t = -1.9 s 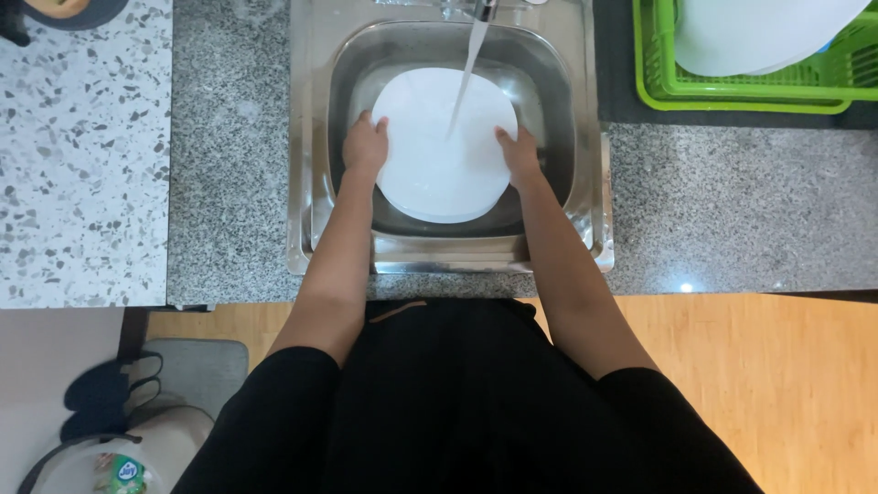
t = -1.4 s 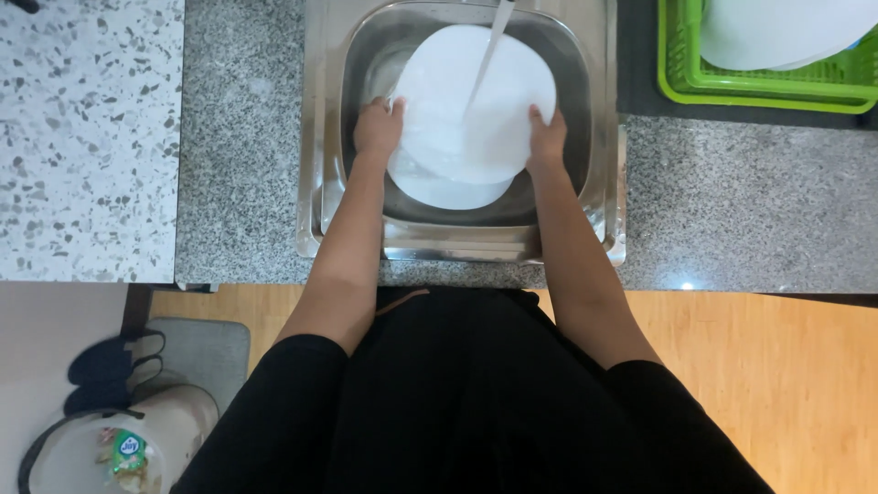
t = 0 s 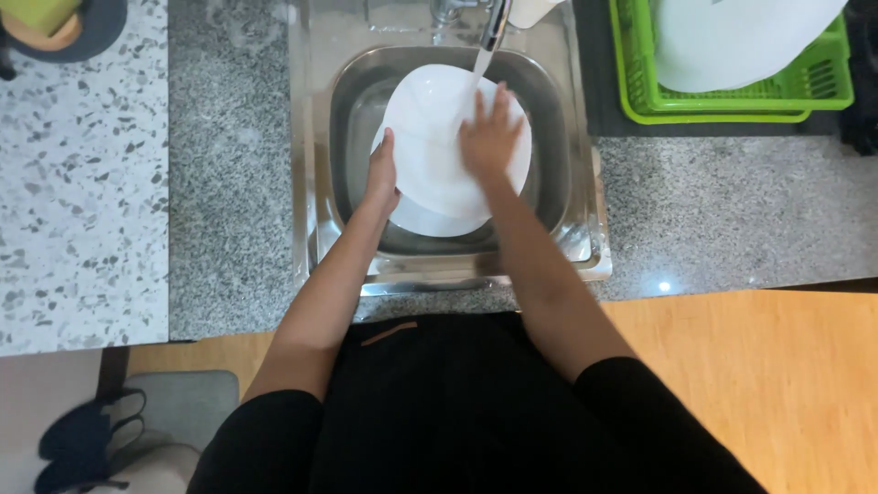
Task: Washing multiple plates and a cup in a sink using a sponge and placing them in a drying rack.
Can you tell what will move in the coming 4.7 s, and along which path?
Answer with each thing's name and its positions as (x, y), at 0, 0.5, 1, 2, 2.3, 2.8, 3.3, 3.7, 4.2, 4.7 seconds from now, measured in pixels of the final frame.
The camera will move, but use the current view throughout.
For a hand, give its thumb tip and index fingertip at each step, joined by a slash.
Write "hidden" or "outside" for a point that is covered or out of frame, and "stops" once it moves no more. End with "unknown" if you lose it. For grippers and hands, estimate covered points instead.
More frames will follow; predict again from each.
white squarish plate with black logo: (453, 140) (455, 139) (459, 138) (449, 144) (475, 141) (480, 143) (450, 141) (439, 156) (458, 162) (466, 156)
left hand: (389, 126)/(405, 130) (387, 127)/(405, 130) (388, 124)/(410, 129) (433, 125)/(414, 112) (473, 121)/(440, 86) (436, 89)/(430, 87) (388, 119)/(399, 121) (390, 132)/(399, 140) (391, 140)/(399, 143) (393, 137)/(409, 141)
right hand: (461, 117)/(475, 87) (469, 116)/(473, 88) (462, 105)/(463, 77) (458, 182)/(460, 164) (486, 169)/(481, 171) (546, 159)/(524, 140) (513, 123)/(504, 138) (422, 137)/(437, 104) (478, 101)/(488, 76) (447, 120)/(444, 87)

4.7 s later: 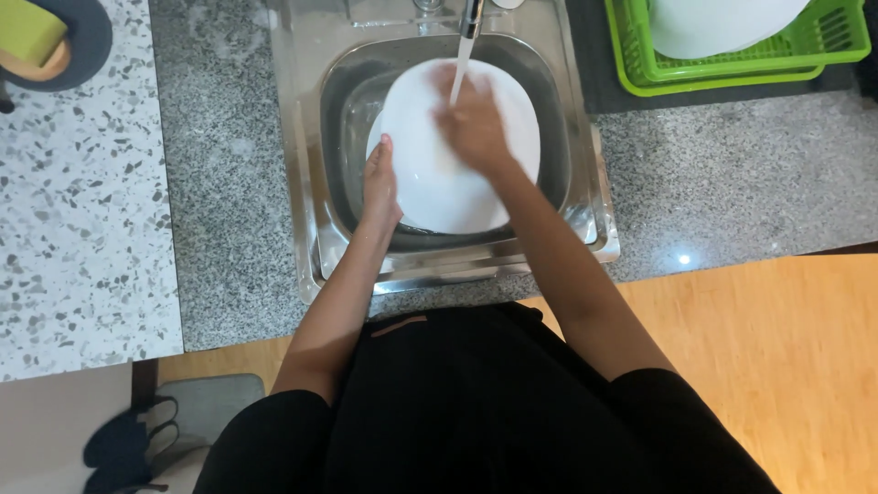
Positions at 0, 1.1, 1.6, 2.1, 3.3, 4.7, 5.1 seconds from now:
white squarish plate with black logo: (460, 147) (447, 134) (452, 130) (452, 133) (447, 144) (484, 132) (434, 168)
left hand: (384, 134)/(401, 137) (376, 117)/(371, 121) (401, 135)/(377, 139) (374, 139)/(392, 153) (357, 142)/(383, 149) (407, 149)/(419, 161) (372, 127)/(423, 151)
right hand: (436, 111)/(430, 77) (525, 124)/(511, 136) (515, 98)/(514, 117) (485, 128)/(504, 100) (401, 127)/(398, 90) (546, 96)/(541, 109) (476, 211)/(479, 197)

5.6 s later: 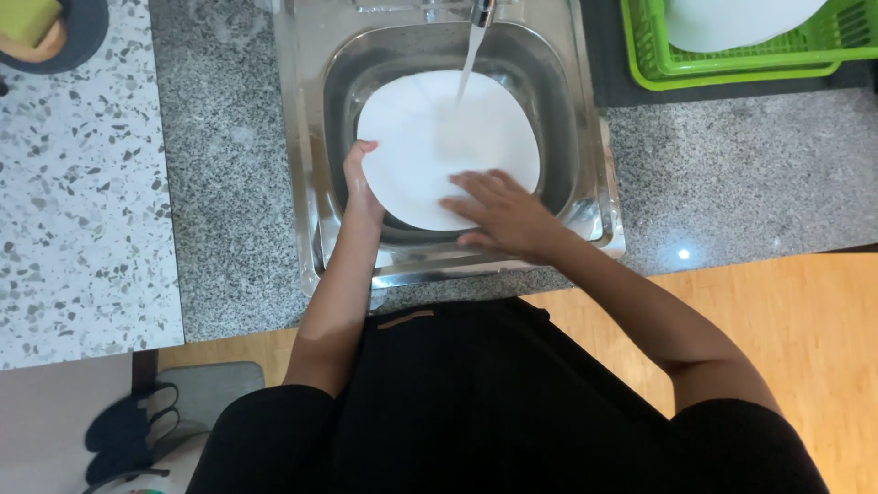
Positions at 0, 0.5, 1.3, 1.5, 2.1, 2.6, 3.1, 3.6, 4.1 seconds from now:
white squarish plate with black logo: (447, 148) (443, 144) (469, 137) (479, 140) (443, 131) (487, 129) (429, 126) (441, 128) (492, 149)
left hand: (381, 130)/(394, 129) (378, 151)/(396, 126) (394, 131)/(404, 129) (417, 130)/(397, 114) (495, 142)/(496, 98) (435, 118)/(410, 123) (376, 113)/(355, 93) (373, 148)/(351, 155) (415, 115)/(449, 145)
right hand: (457, 239)/(443, 205) (426, 123)/(435, 79) (530, 106)/(534, 105) (545, 119)/(544, 125) (511, 115)/(507, 129) (555, 118)/(546, 136) (477, 125)/(489, 133) (497, 84)/(503, 78) (558, 158)/(564, 153)

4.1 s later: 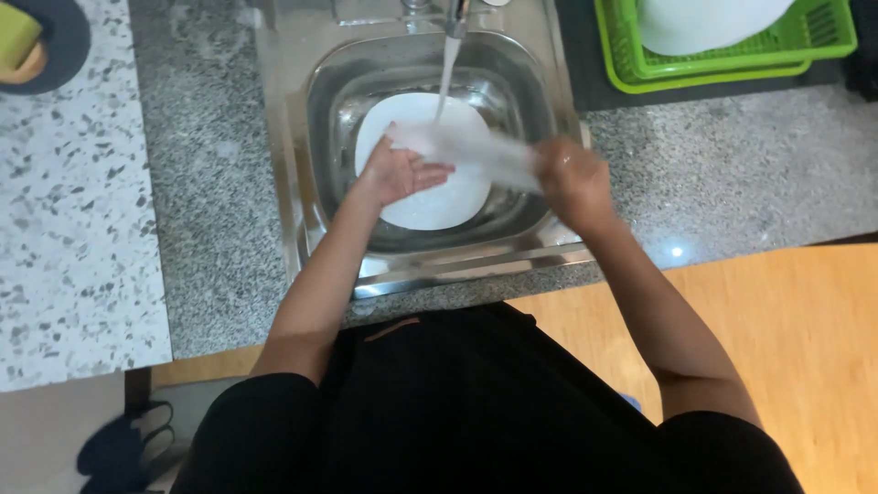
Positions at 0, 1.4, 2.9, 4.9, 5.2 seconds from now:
white squarish plate with black logo: (469, 154) (411, 156) (609, 103) outside outside
left hand: (393, 123)/(429, 152) (328, 148)/(339, 153) (426, 182)/(434, 176) (470, 162)/(460, 130) (432, 145)/(408, 121)
right hand: (532, 160)/(537, 155) (472, 145)/(447, 130) (686, 123)/(669, 117) outside outside

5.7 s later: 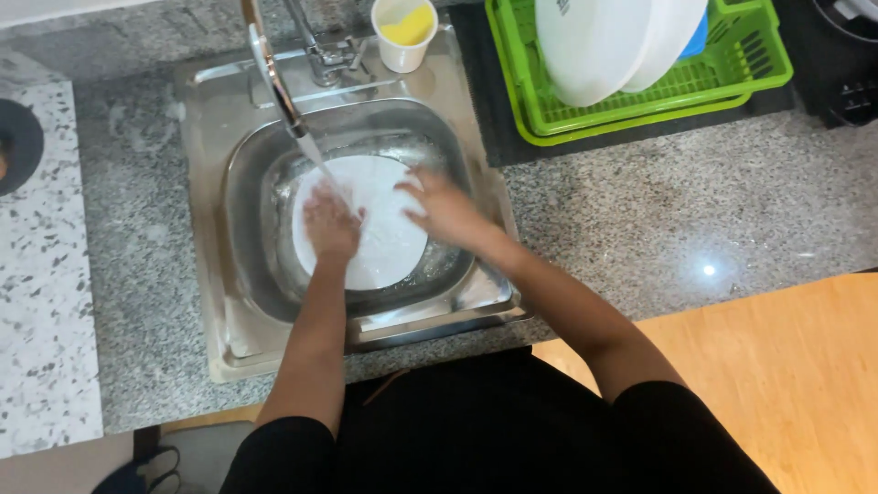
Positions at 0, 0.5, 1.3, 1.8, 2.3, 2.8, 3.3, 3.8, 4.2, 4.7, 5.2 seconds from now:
white round plate with black logo: (362, 222) (393, 212) (404, 200) (402, 195) (397, 181) (366, 181) (426, 182) (425, 182) (403, 194) (373, 172) (407, 197)
left hand: (367, 214)/(350, 190) (345, 210)/(320, 205) (353, 186)/(346, 187) (339, 182)/(336, 172) (323, 178)/(336, 170) (285, 187)/(297, 187) (378, 190)/(354, 172) (384, 165)/(368, 131) (329, 175)/(328, 161) (281, 165)/(286, 161) (313, 159)/(350, 189)
right hand: (406, 215)/(401, 187) (358, 259)/(350, 231) (453, 185)/(469, 169) (366, 203)/(363, 177) (363, 156)/(370, 119) (408, 185)/(422, 144) (466, 164)/(480, 168) (473, 173)/(482, 176) (456, 165)/(464, 169) (411, 151)/(427, 135) (450, 193)/(449, 177)

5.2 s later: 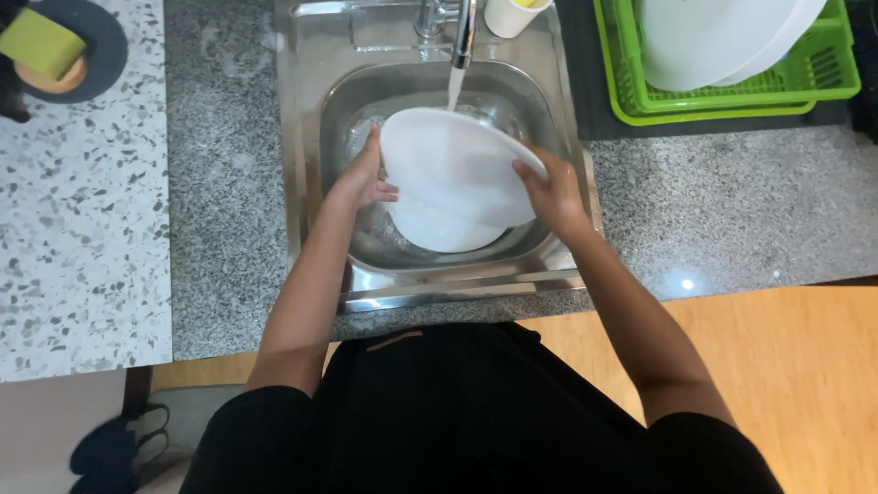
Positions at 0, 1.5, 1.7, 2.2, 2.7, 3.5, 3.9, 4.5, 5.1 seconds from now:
white round plate with black logo: (461, 167) (435, 156) (427, 155) (440, 160) (441, 155) (463, 146) (452, 161) (450, 158) (452, 149)
left hand: (374, 116)/(394, 155) (359, 130)/(361, 125) (358, 128)/(357, 122) (371, 127)/(371, 123) (372, 136)/(371, 134) (422, 130)/(394, 121) (497, 118)/(503, 91) (390, 117)/(403, 129) (377, 136)/(382, 149)
right hand: (516, 165)/(515, 149) (464, 159)/(482, 114) (428, 142)/(455, 98) (449, 119)/(450, 86) (394, 180)/(394, 137) (525, 120)/(509, 139) (526, 142)/(506, 152) (520, 143)/(508, 162) (529, 127)/(519, 134)

